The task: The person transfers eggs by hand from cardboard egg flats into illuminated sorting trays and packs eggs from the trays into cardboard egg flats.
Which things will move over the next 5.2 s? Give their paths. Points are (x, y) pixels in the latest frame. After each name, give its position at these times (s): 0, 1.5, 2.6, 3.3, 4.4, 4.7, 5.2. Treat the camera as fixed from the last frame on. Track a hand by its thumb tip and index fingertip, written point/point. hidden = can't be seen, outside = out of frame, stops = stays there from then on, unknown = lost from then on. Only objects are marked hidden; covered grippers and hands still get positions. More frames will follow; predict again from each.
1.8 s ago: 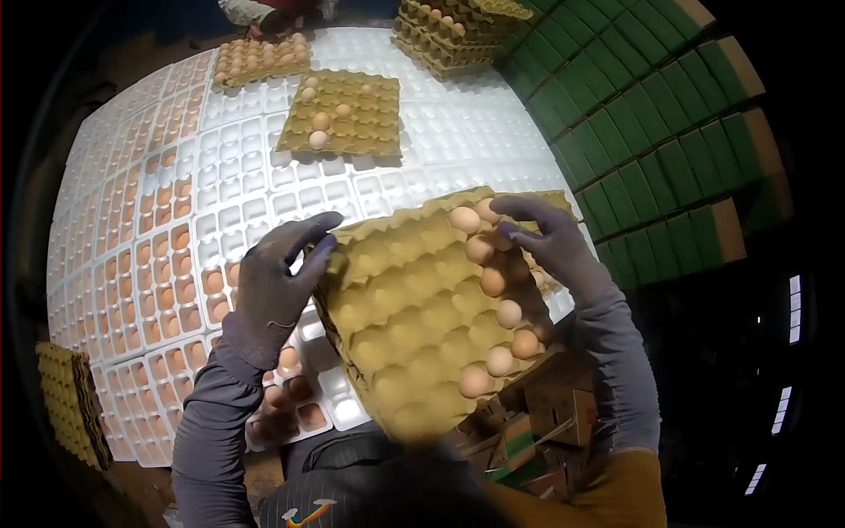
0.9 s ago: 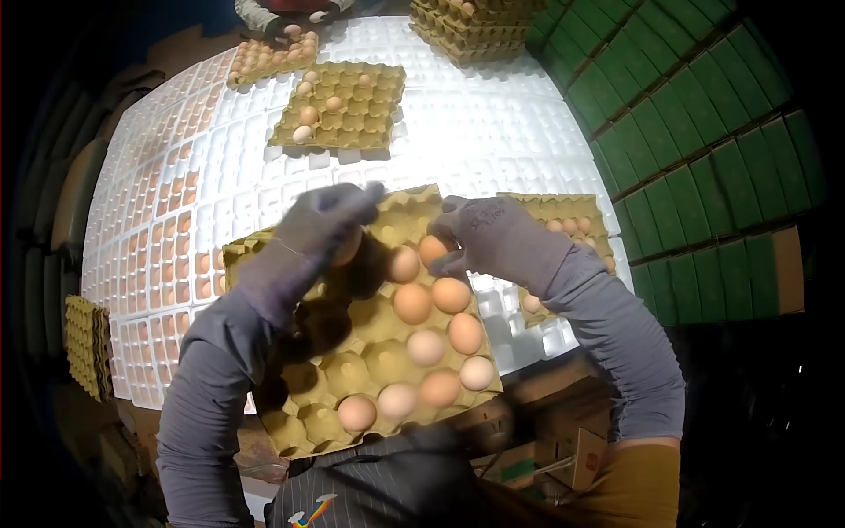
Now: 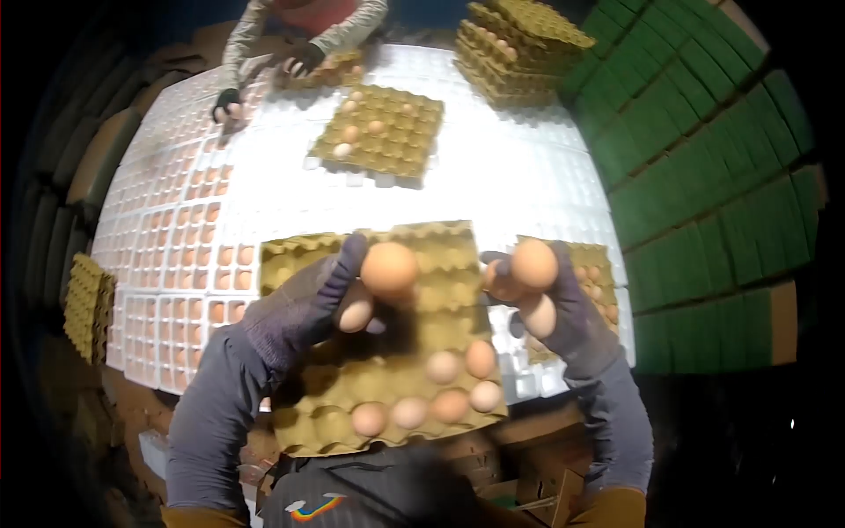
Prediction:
handful of brown eggs: hidden hidden (432, 365) (391, 390) (225, 202) hidden hidden
handful of brown eggs: hidden hidden (528, 378) (471, 392) (244, 202) hidden hidden
left hand: (374, 233)/(400, 283) (252, 222)/(250, 200) (443, 371)/(449, 357) (399, 435)/(409, 404) (232, 213)/(228, 200) (239, 168)/(241, 155) (218, 201)/(220, 183)
right hand: (561, 248)/(498, 260) (255, 191)/(251, 177) (501, 394)/(501, 371) (465, 416)/(464, 383) (243, 209)/(250, 197) (242, 166)/(245, 158) (291, 149)/(301, 121)

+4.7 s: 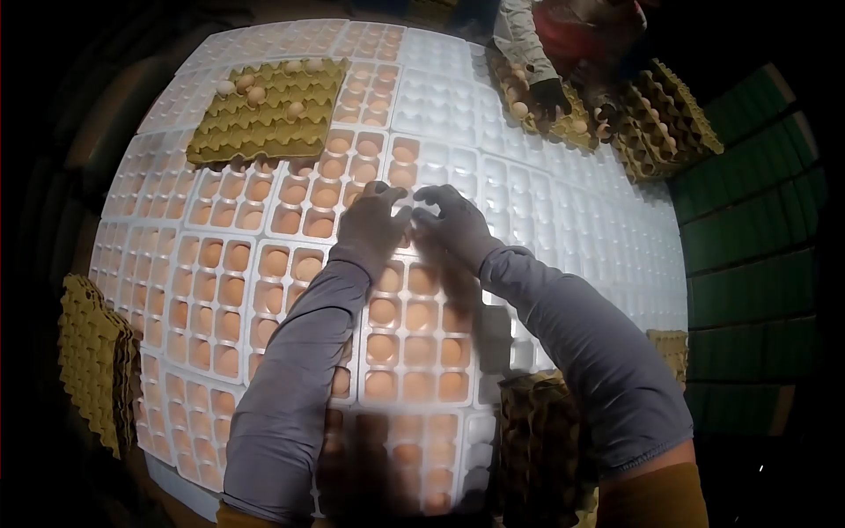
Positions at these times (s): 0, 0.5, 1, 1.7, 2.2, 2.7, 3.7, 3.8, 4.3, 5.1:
yellow cardboard egg flat: (574, 449) (574, 449) (643, 450) (54, 368) (81, 360) (86, 370) stops
yellow cardboard egg flat: hidden hidden hidden (590, 510) (590, 510) (591, 448) (345, 487) (335, 468) (330, 490) (330, 490)
stack of filled egg flats: (531, 449) (531, 449) (531, 449) (531, 449) (531, 449) (570, 445) (348, 476) (339, 462) hidden hidden
handful of brown eggs: hidden hidden hidden hidden hidden hidden hidden hidden (214, 418) (233, 431)
handful of brown eggs: hidden hidden hidden hidden hidden hidden hidden hidden (381, 448) (286, 425)
left hand: (410, 213)/(405, 187) (424, 296)/(412, 255) outside/(581, 508) unknown
right hand: (419, 213)/(417, 196) (645, 309)/(643, 258) (695, 463)/(694, 434) outside outside (628, 432)/(632, 408) (453, 485)/(430, 467) (437, 470)/(419, 454) (396, 448)/(389, 407) (303, 446)/(300, 416)

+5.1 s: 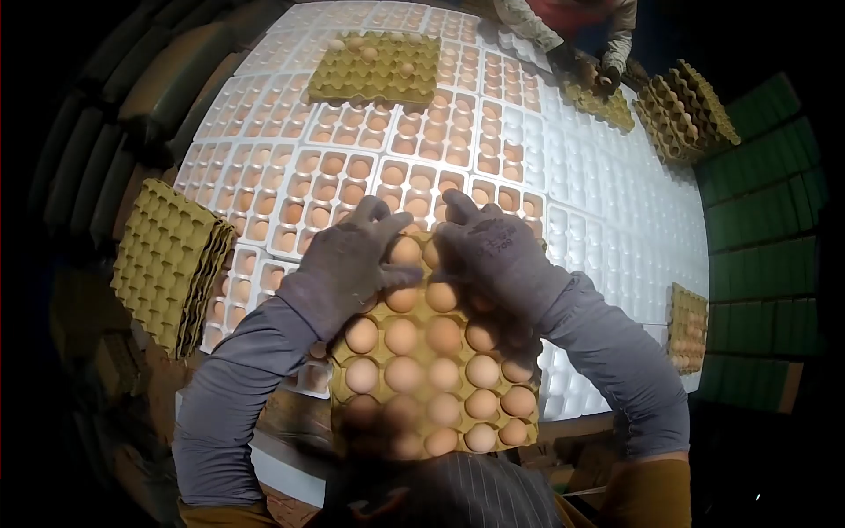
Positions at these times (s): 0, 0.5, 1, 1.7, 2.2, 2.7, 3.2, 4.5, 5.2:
handful of brown eggs: (400, 248) (353, 281) (574, 415) (549, 391) hidden hidden hidden hidden hidden
handful of brown eggs: (442, 248) (573, 305) (606, 364) (546, 401) (551, 395) (556, 389) (556, 389) (556, 389) hidden
handful of brown eggs: hidden hidden hidden hidden hidden (412, 300) (444, 298) (554, 355) hidden
handful of brown eggs: hidden hidden hidden hidden hidden (565, 285) (568, 306) (597, 352) hidden
left hand: (411, 262)/(400, 225) (350, 317)/(352, 276) (569, 444)/(586, 404) (557, 390)/(562, 367) (597, 417)/(614, 396) (410, 303)/(413, 267) (450, 309)/(446, 270) (565, 372)/(559, 352) (587, 320)/(593, 297)
right hand: (449, 270)/(453, 243) (619, 287)/(561, 278) (617, 381)/(617, 358) (572, 399)/(571, 384) (602, 370)/(610, 348) (559, 271)/(539, 260) (552, 340)/(543, 298) (590, 365)/(595, 349) (589, 330)/(589, 318)

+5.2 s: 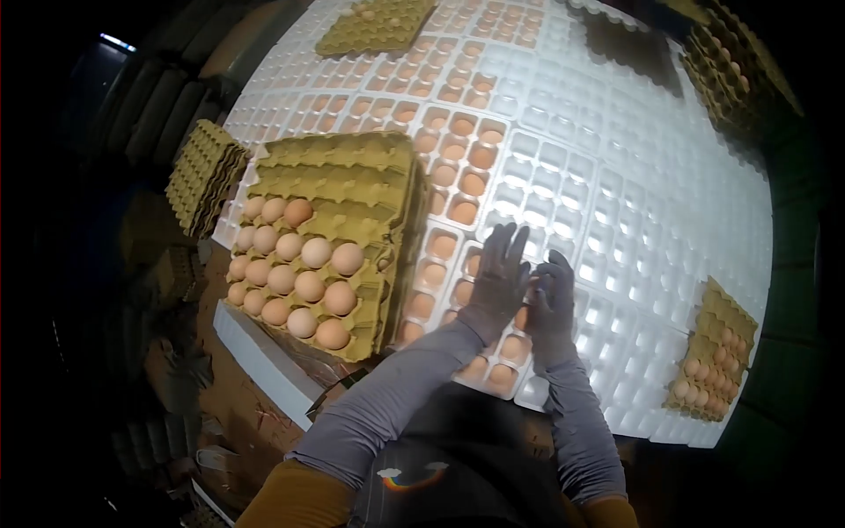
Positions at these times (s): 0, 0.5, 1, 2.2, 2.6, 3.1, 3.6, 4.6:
handful of brown eggs: hidden (231, 220) (227, 196) (239, 249) (208, 267) (486, 202) hidden hidden
handful of brown eggs: hidden (275, 220) (283, 210) (258, 234) (268, 255) (574, 262) (540, 232) (540, 232)
left hand: (522, 264)/(523, 229) (224, 224)/(225, 203) (219, 197)/(232, 182) (236, 273)/(237, 248) (174, 234)/(238, 259) (491, 230)/(499, 214) (554, 194)/(562, 175) (274, 255)/(286, 227)
right hand: (538, 287)/(539, 270) (275, 227)/(276, 205) (279, 226)/(278, 195) (262, 236)/(262, 221) (265, 219)/(258, 249) (554, 281)/(577, 255) (567, 209)/(577, 185) (317, 217)/(327, 199)

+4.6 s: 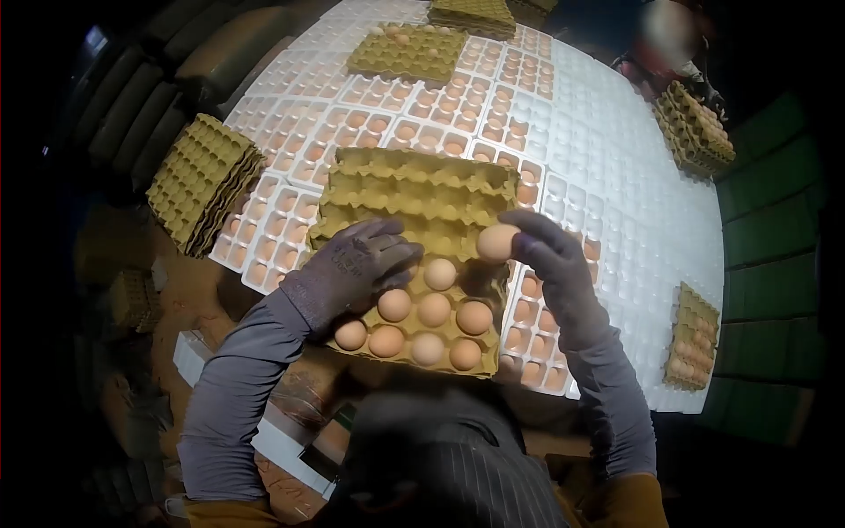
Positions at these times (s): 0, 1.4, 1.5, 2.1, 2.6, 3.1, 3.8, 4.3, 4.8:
handful of brown eggs: (396, 268) (396, 284) (434, 248) (562, 190) hidden hidden hidden hidden hidden
handful of brown eggs: (498, 242) (564, 314) (583, 318) (589, 212) (595, 204) (562, 166) hidden hidden hidden
handful of brown eggs: hidden hidden hidden hidden hidden hidden (315, 330) (343, 328) (378, 323)
handful of brown eggs: hidden hidden hidden hidden hidden hidden (454, 342) (433, 305) (460, 342)
left hand: (405, 276)/(417, 245) (384, 315)/(396, 279) (427, 282)/(438, 242) (571, 194)/(569, 185) (591, 174)/(588, 156) (472, 232)/(489, 191) (321, 357)/(323, 313) (345, 349)/(345, 308) (375, 359)/(380, 322)
right hand: (518, 237)/(504, 221) (552, 330)/(562, 284) (588, 314)/(576, 294) (583, 223)/(580, 215) (596, 197)/(600, 180) (563, 179)/(560, 171) (467, 368)/(455, 339) (443, 320)/(451, 281) (461, 358)/(460, 324)

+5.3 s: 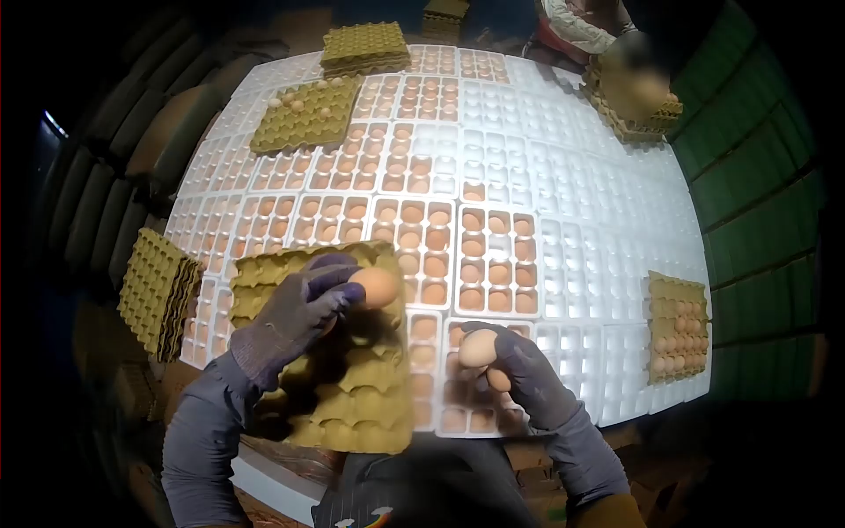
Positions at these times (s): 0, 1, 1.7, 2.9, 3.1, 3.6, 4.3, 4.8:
handful of brown eggs: (370, 286) (490, 168) (479, 175) hidden hidden hidden hidden hidden
handful of brown eggs: (483, 356) (514, 170) (509, 173) hidden hidden hidden hidden hidden
handful of brown eggs: hidden hidden hidden (234, 303) (244, 299) (225, 315) (235, 338) (325, 393)
handful of brown eggs: hidden hidden hidden (243, 295) (251, 288) (250, 304) (279, 334) (557, 395)
left hand: (357, 295)/(359, 269) (498, 164)/(494, 150) (222, 323)/(204, 299) (211, 307)/(210, 287) (248, 302)/(250, 276) (232, 316)/(231, 297) (239, 361)/(239, 334) (328, 415)/(329, 379)
right hand: (497, 338)/(470, 334) (511, 157)/(511, 145) (465, 339)/(458, 296) (252, 305)/(250, 284) (249, 292)/(253, 269) (245, 314)/(255, 299) (268, 332)/(276, 301) (547, 410)/(556, 388)

